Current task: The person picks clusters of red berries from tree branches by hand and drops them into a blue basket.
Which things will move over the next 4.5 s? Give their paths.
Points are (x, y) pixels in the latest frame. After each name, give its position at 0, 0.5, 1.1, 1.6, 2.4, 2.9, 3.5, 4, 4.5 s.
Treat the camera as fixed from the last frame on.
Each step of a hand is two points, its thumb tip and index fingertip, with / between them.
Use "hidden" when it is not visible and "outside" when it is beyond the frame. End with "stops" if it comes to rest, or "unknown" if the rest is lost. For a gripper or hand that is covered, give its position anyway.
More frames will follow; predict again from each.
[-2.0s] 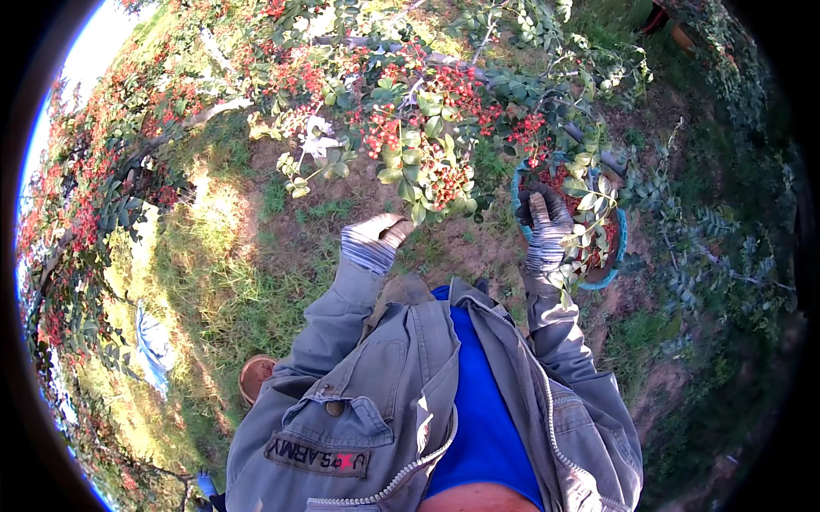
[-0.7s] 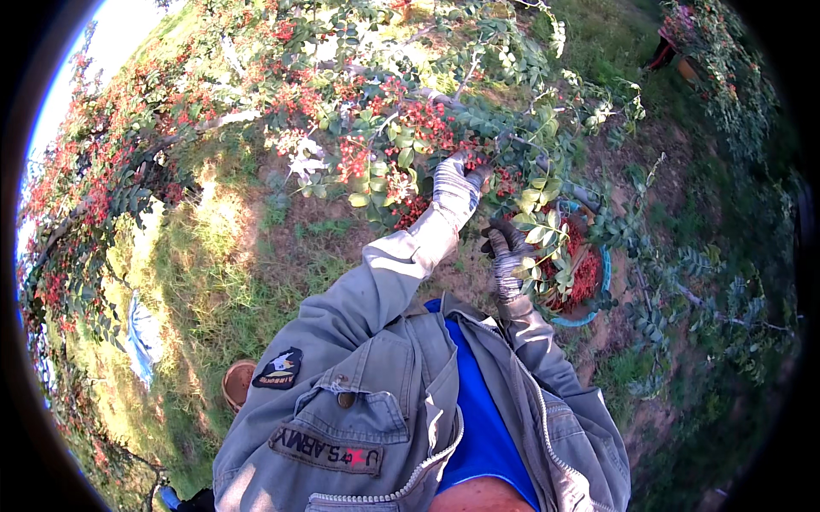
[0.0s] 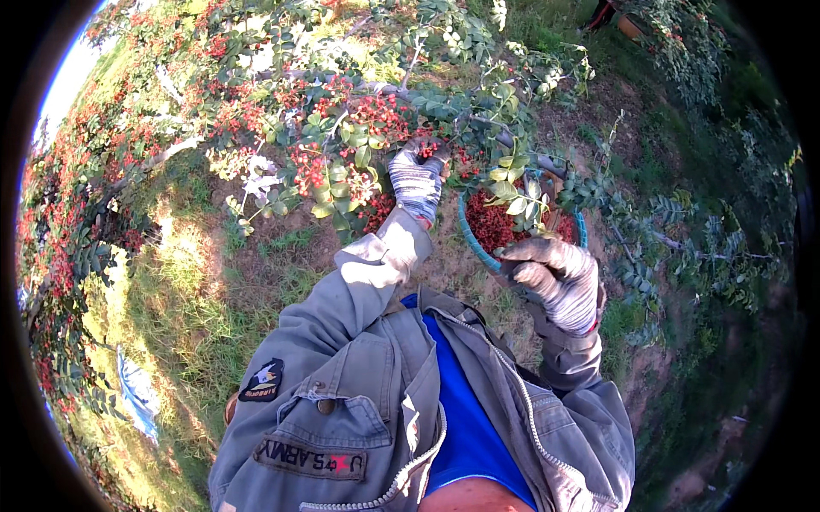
handful of red berries: (428, 146) (430, 152) (438, 156) (426, 197) (450, 161) (451, 161) (452, 184) (461, 165) (466, 172)
left hand: (447, 153)/(439, 146) (448, 150)/(442, 147) (454, 155)/(452, 152) (446, 195)/(446, 190) (460, 161)/(459, 150) (464, 168)/(462, 154) (467, 188)/(463, 175) (478, 164)/(470, 162) (486, 173)/(477, 165)
right hand: (519, 274)/(514, 257) (546, 163)/(540, 147) (535, 160)/(540, 152) (537, 160)/(537, 155) (538, 167)/(538, 158) stops

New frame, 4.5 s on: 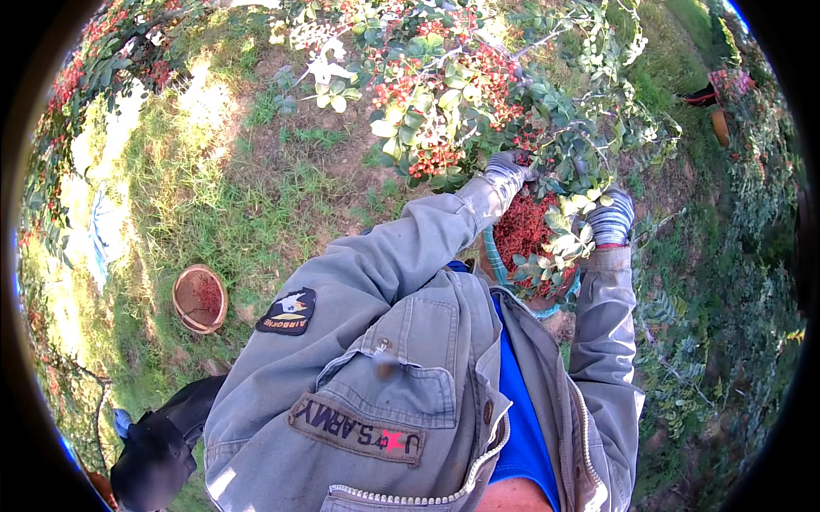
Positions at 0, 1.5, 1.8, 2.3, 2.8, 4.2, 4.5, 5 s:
leafy tree branch with red berries: (514, 61) (495, 60) (507, 61) (530, 59) (535, 63) (542, 76) (543, 67) (540, 66)
handful of red berries: (524, 161) (475, 174) (493, 180) (515, 159) (532, 158) (519, 158) (531, 161) (548, 167)
left hand: (543, 172)/(537, 161) (488, 169)/(489, 165) (502, 172)/(504, 164) (522, 157)/(520, 148) (537, 145)/(533, 145) (537, 158)/(532, 149) (536, 154)/(536, 152) (532, 164)/(532, 163)
right hand: (589, 194)/(596, 190) (578, 189)/(584, 180) (585, 188)/(592, 182) (594, 185)/(600, 176) (596, 178)/(600, 162) (598, 195)/(595, 185) (596, 194)/(594, 186) (596, 209)/(597, 202)

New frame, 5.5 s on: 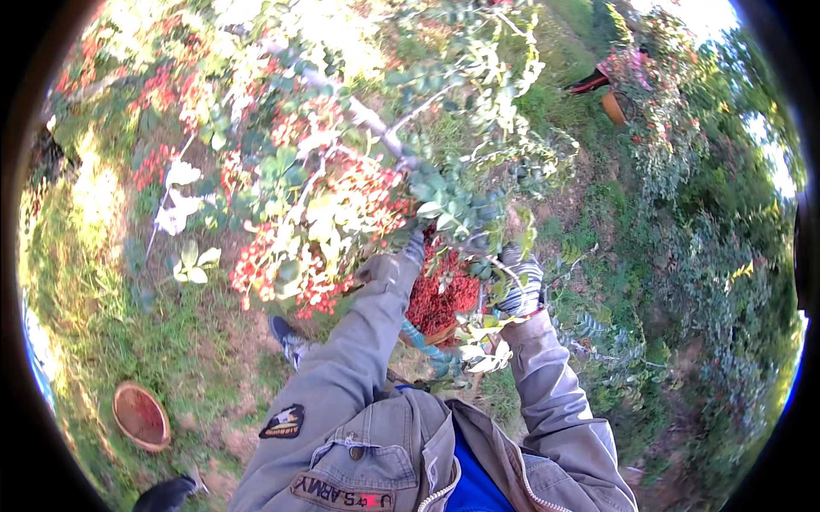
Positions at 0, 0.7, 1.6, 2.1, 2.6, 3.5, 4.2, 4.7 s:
leafy tree branch with red berries: (389, 136) (393, 138) (392, 135) (389, 137) (386, 138) (416, 160) stops
handful of red berries: hidden hidden hidden hidden hidden (360, 327) (345, 340) hidden
left hand: (406, 234)/(407, 230) (407, 246)/(408, 241) (420, 239)/(420, 235) (405, 243)/(406, 240) (404, 248)/(406, 244) (366, 323)/(371, 316) (363, 344)/(361, 340) (411, 300)/(410, 301)
right hand: (490, 267)/(498, 258) (500, 273)/(502, 261) (501, 268)/(500, 256) (494, 270)/(498, 260) (489, 270)/(493, 260) (441, 413)/(443, 400) (381, 375)/(387, 369) (426, 420)/(450, 409)

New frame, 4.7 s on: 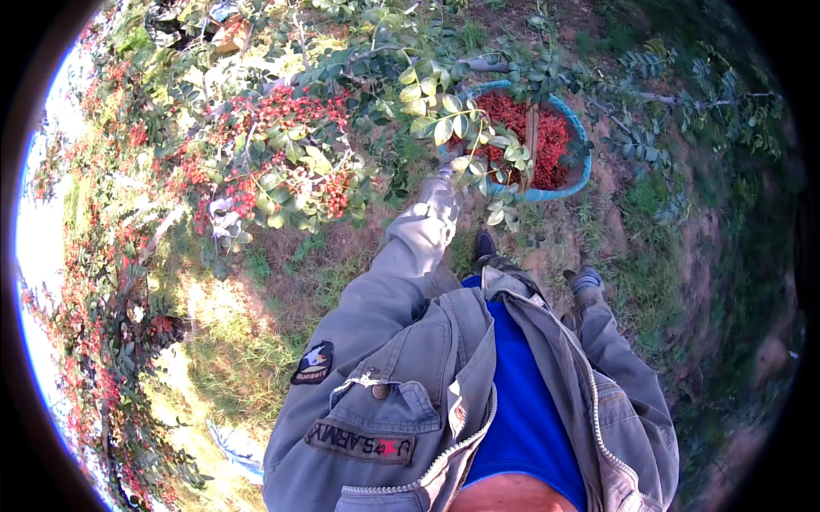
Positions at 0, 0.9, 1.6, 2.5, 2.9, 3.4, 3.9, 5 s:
leafy tree branch with red berries: (333, 70) (333, 70) (333, 70) (304, 78) (296, 81) (300, 81) stops
red berry cluster: (334, 192) (334, 192) (334, 192) (321, 193) (325, 205) (382, 146) (380, 159) (376, 173)
left hand: (461, 164)/(462, 165) (369, 237)/(366, 231) (311, 201)/(275, 179) (323, 195)/(319, 177) (329, 191)/(324, 181) (322, 205)/(317, 195) (353, 177)/(348, 159) (357, 184)/(357, 167)
right hand: (568, 273)/(586, 249) (430, 251)/(420, 246) (343, 177)/(322, 158) (337, 218)/(285, 166) (341, 189)/(315, 181) (377, 144)/(378, 137) (369, 161)/(372, 156) (363, 185)/(368, 170)

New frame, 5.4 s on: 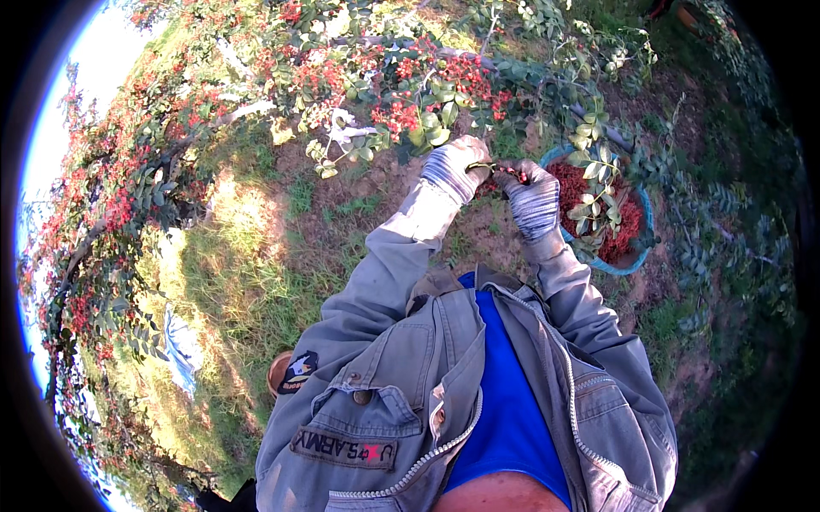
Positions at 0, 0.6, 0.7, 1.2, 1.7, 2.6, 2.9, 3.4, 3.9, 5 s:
red berry cluster: (515, 174) (524, 217) (522, 240) hidden hidden hidden hidden hidden hidden hidden
red berry cluster: (475, 180) (475, 180) (475, 180) (475, 180) (475, 180) (468, 171) (460, 170) (472, 175) (472, 175) (502, 186)
left hand: (482, 174)/(489, 161) (499, 164)/(500, 162) (491, 161)/(496, 157) (468, 167)/(460, 158) (452, 153)/(446, 157) (451, 155)/(452, 155) (452, 156)/(440, 155) (452, 161)/(444, 162) (463, 160)/(456, 151) (466, 163)/(468, 167)
right hand: (499, 176)/(502, 172) (512, 218)/(509, 210) (512, 234)/(505, 229) (567, 198)/(566, 196) (505, 205)/(506, 198) (473, 183)/(478, 175) (464, 184)/(472, 177) (474, 182)/(482, 175) (481, 180)/(488, 169) (498, 177)/(493, 179)

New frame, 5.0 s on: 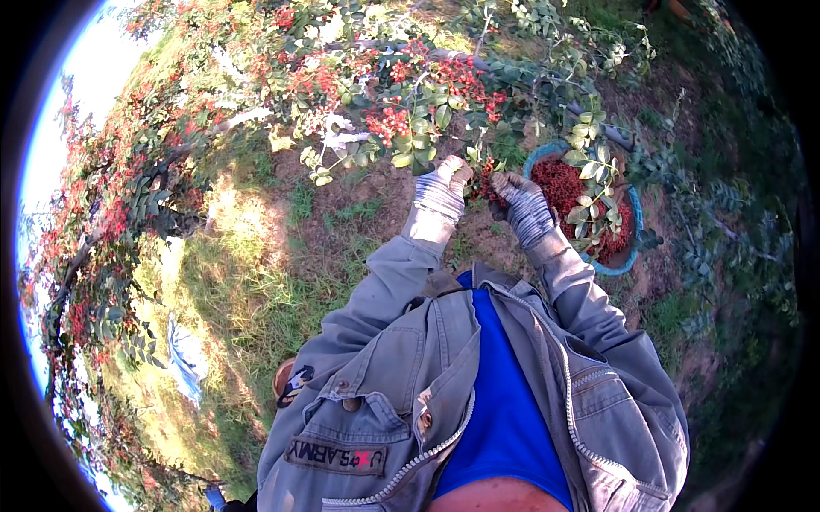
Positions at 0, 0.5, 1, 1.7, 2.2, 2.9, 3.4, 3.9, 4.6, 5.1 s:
small red berry cluster: hidden hidden (470, 175) (470, 175) (470, 175) (470, 175) (472, 171) (474, 167) (517, 180) hidden
left hand: (462, 165)/(464, 169) (467, 172)/(465, 173) (446, 169)/(444, 169) (444, 165)/(446, 164) (463, 189)/(461, 174) (451, 154)/(445, 153) (465, 149)/(456, 151) (461, 151)/(451, 153) (448, 152)/(439, 154) (442, 157)/(433, 153)
right hand: (494, 179)/(489, 181) (483, 184)/(487, 184) (566, 193)/(569, 192) (486, 193)/(492, 169) (475, 181)/(476, 178) (479, 202)/(502, 162) (455, 185)/(483, 151) (482, 171)/(484, 161) (523, 176)/(524, 173) (541, 197)/(538, 196)

